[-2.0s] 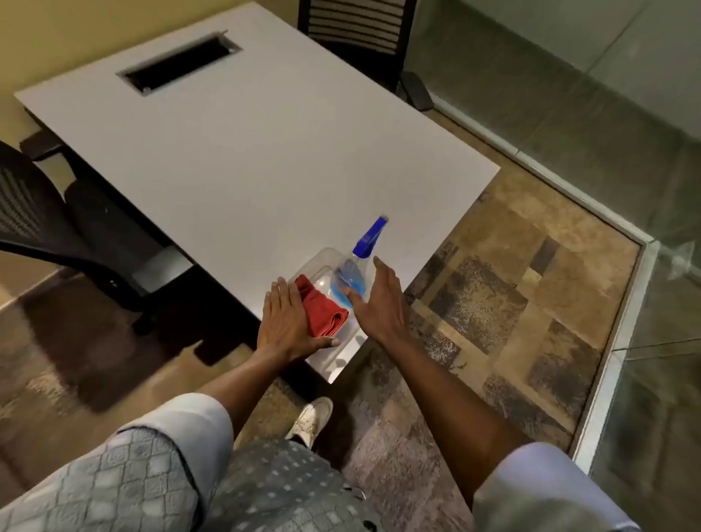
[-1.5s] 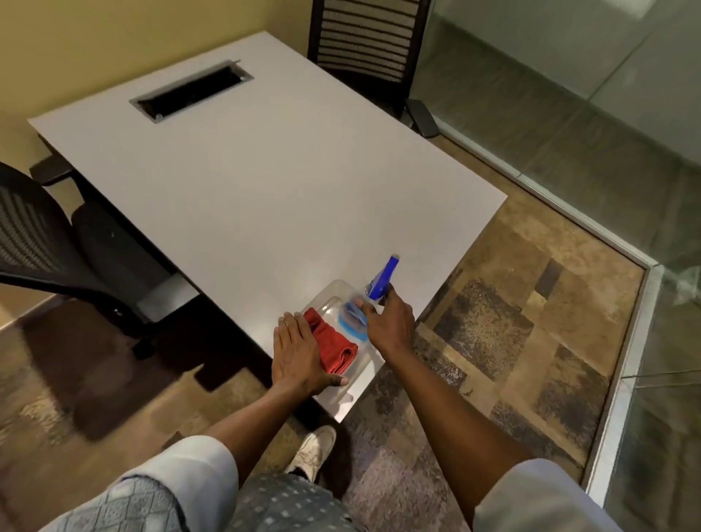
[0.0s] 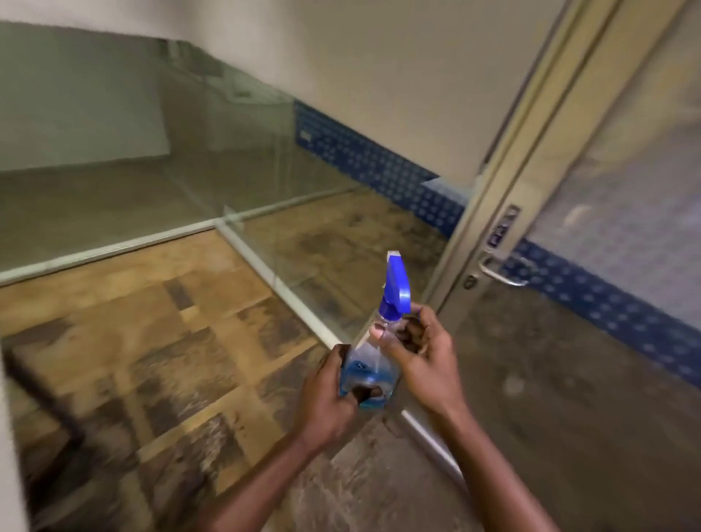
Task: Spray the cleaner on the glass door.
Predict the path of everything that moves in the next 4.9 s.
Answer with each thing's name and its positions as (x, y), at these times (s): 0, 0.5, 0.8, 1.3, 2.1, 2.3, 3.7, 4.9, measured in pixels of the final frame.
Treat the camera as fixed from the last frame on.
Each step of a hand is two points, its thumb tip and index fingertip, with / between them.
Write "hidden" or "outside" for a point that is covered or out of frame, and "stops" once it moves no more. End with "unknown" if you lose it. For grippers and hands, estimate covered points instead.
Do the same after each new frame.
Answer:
spray bottle of blue cleaner: (379, 342) (593, 292) (687, 242) outside outside outside outside (302, 375)
left hand: (370, 390)/(361, 356) (578, 340)/(551, 306) (650, 293)/(639, 261) (695, 256)/(686, 225) outside outside outside (300, 423)/(282, 393)
right hand: (374, 336)/(386, 314) (608, 239)/(617, 238) outside outside outside outside outside (289, 385)/(298, 370)

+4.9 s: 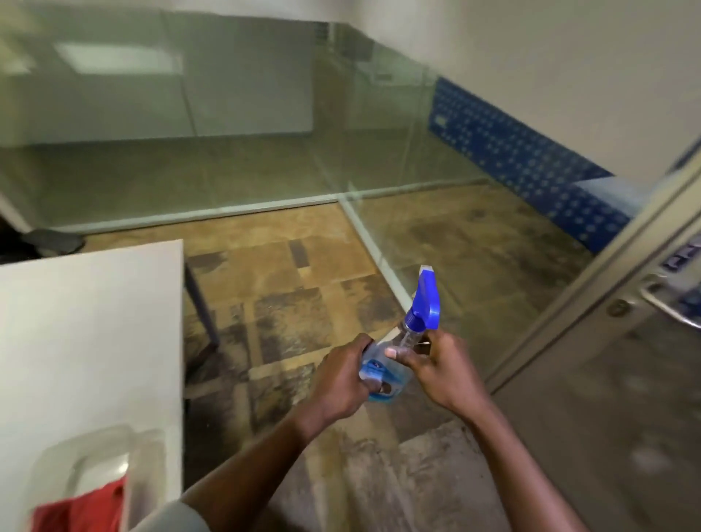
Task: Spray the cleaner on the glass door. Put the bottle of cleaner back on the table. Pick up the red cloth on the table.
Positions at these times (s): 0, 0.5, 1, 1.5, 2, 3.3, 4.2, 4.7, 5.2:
spray bottle of blue cleaner: (399, 344) (236, 352) (160, 374) (96, 381) (88, 395) stops
red cloth: (82, 513) (82, 513) (82, 513) (82, 513) (82, 513) (62, 531) (107, 436) (265, 403) (397, 401)
left hand: (387, 389)/(376, 355) (230, 390)/(216, 364) (125, 481)/(60, 496) (96, 515)/outside (118, 520)/outside (119, 520)/outside (101, 456)/(72, 401) (247, 397)/(257, 372) (379, 367)/(378, 355)
right hand: (386, 348)/(397, 338) (214, 362)/(226, 337) (150, 388)/(153, 359) (71, 397)/(90, 363) (56, 411)/(79, 379) (82, 520)/(92, 508) (138, 427)/(126, 418) (285, 400)/(277, 373) (439, 418)/(443, 400)

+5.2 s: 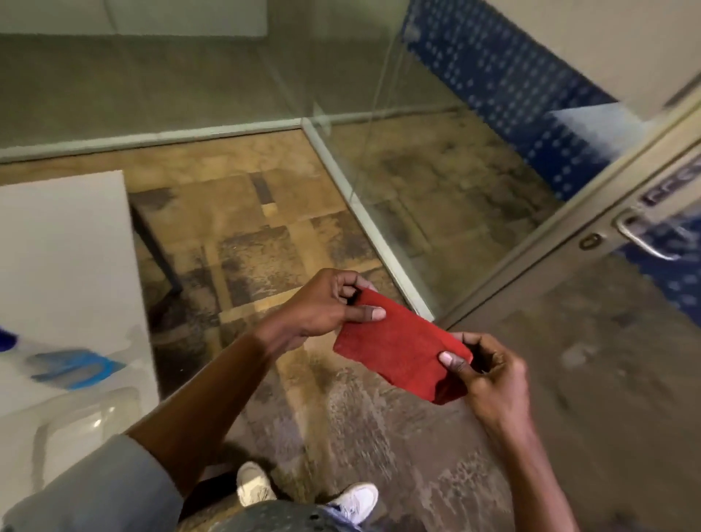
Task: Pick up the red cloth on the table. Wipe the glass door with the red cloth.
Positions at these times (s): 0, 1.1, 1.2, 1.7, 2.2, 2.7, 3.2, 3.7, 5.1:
red cloth: (400, 347) outside outside outside outside outside outside outside outside
left hand: (381, 314)/(379, 300) outside outside outside outside outside outside outside outside
right hand: (439, 359)/(445, 342) (674, 390)/outside (682, 385)/outside outside outside outside outside outside outside

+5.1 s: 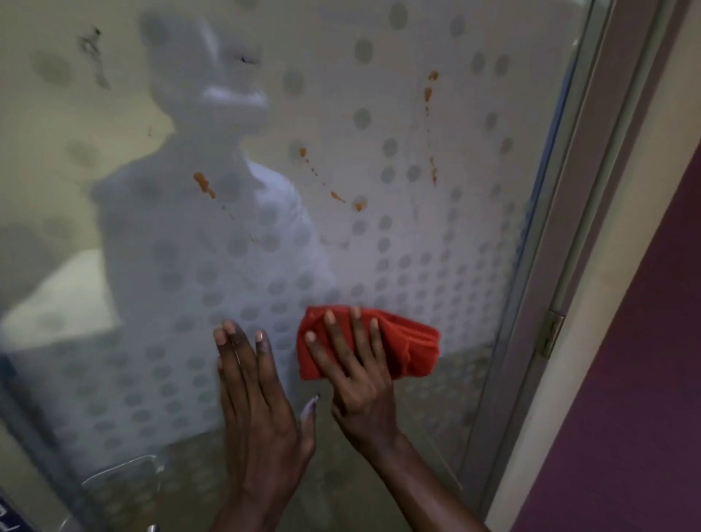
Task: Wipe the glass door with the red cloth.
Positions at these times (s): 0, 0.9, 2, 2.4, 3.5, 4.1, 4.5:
red cloth: (369, 342) (442, 307) (521, 263) (510, 263) (495, 206) (491, 202) (462, 188)
left hand: (311, 390)/(253, 335) (372, 375)/(317, 321) (370, 369)/(318, 321) (366, 370)/(317, 320) (353, 387)/(318, 323) (364, 381)/(323, 319) (359, 405)/(320, 319)
right hand: (332, 365)/(317, 327) (420, 334)/(403, 286) (507, 279)/(529, 227) (490, 285)/(483, 226) (472, 233)/(466, 168) (474, 212)/(434, 190) (443, 204)/(401, 182)

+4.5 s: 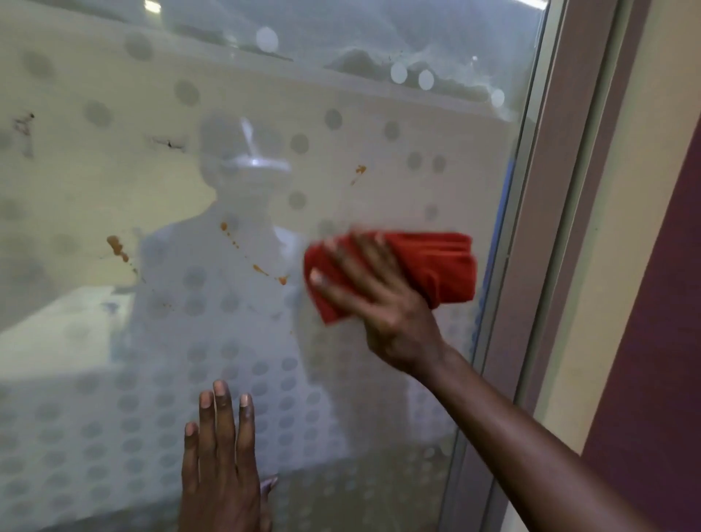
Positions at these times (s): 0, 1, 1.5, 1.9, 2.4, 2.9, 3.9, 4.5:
red cloth: (392, 271) (402, 252) (408, 234) (393, 189) (425, 185) (429, 263) (340, 315) (371, 433)
left hand: (279, 500)/(245, 392) (278, 469)/(237, 391) (260, 430)/(237, 395) (258, 434)/(236, 397) (259, 450)/(230, 399) (281, 524)/(245, 389) (267, 449)/(202, 386) (260, 458)/(199, 380)
right hand: (375, 284)/(331, 259) (390, 257)/(347, 236) (390, 239)/(355, 211) (372, 189)/(332, 160) (405, 196)/(370, 151) (402, 283)/(380, 223) (321, 335)/(276, 300) (353, 437)/(313, 411)

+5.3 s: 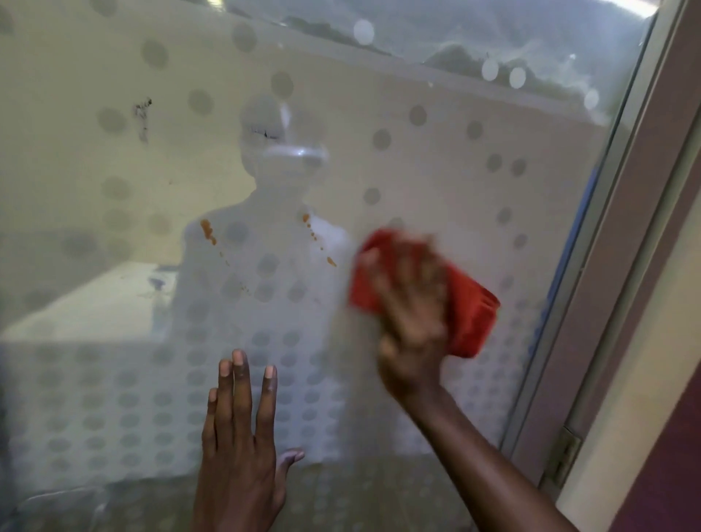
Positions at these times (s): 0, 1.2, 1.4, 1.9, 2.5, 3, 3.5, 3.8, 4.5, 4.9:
red cloth: (424, 293) (399, 434) (410, 484) (346, 357) (343, 340) (335, 323) (373, 255) (421, 254) (458, 149) (400, 161)
left hand: (307, 448)/(266, 367) (303, 451)/(264, 370) (303, 451)/(265, 372) (299, 452)/(262, 375) (304, 451)/(264, 376) (303, 446)/(261, 376) (302, 448)/(262, 372) (278, 421)/(261, 374) (279, 413)/(255, 366) (273, 418)/(255, 368)
right hand: (398, 316)/(380, 253) (356, 441)/(320, 425) (395, 477)/(372, 443) (331, 361)/(285, 339) (323, 337)/(281, 316) (319, 333)/(267, 310) (347, 270)/(299, 227) (406, 252)/(364, 224) (423, 161)/(400, 82) (381, 164)/(337, 117)

